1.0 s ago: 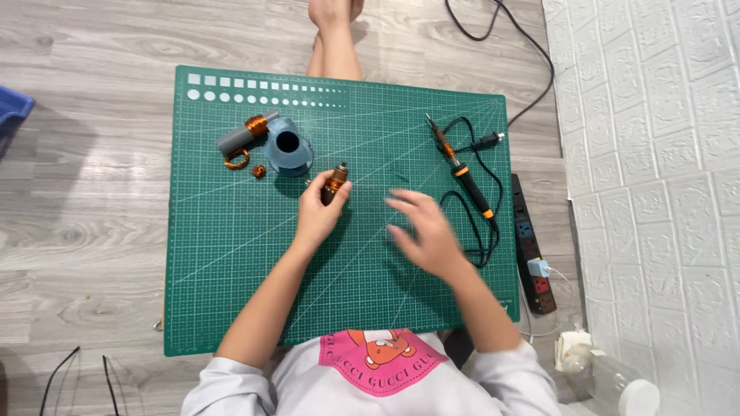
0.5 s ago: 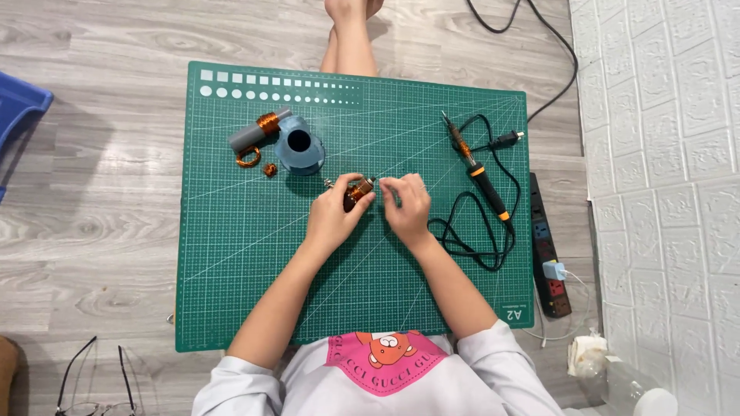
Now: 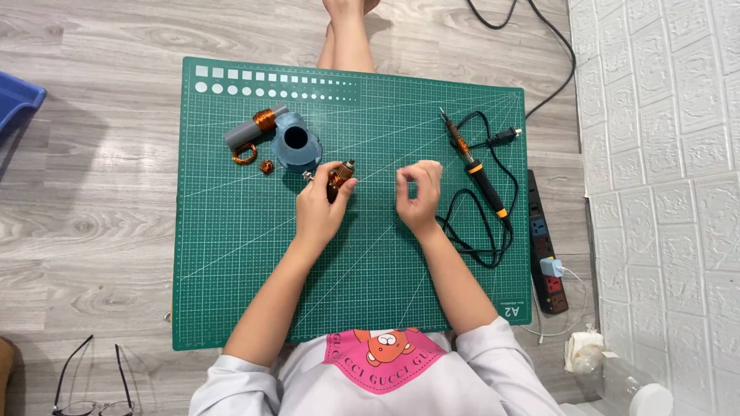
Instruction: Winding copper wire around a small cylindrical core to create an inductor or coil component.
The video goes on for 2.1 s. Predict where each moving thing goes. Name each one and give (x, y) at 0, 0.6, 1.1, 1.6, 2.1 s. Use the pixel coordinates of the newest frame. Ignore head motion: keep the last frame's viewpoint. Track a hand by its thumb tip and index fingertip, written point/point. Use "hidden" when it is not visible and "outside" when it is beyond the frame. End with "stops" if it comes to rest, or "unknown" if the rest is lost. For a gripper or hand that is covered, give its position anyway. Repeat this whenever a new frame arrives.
small cylindrical core wound with copper wire: (339, 179) (356, 196) (336, 183) (349, 191) (353, 195)
left hand: (355, 180)/(342, 166) (368, 200)/(361, 185) (352, 181)/(347, 172) (366, 191)/(358, 179) (373, 203)/(362, 188)
right hand: (397, 169)/(396, 170) (440, 162)/(437, 163) (439, 159)/(442, 146) (367, 201)/(373, 172) (402, 173)/(400, 174)

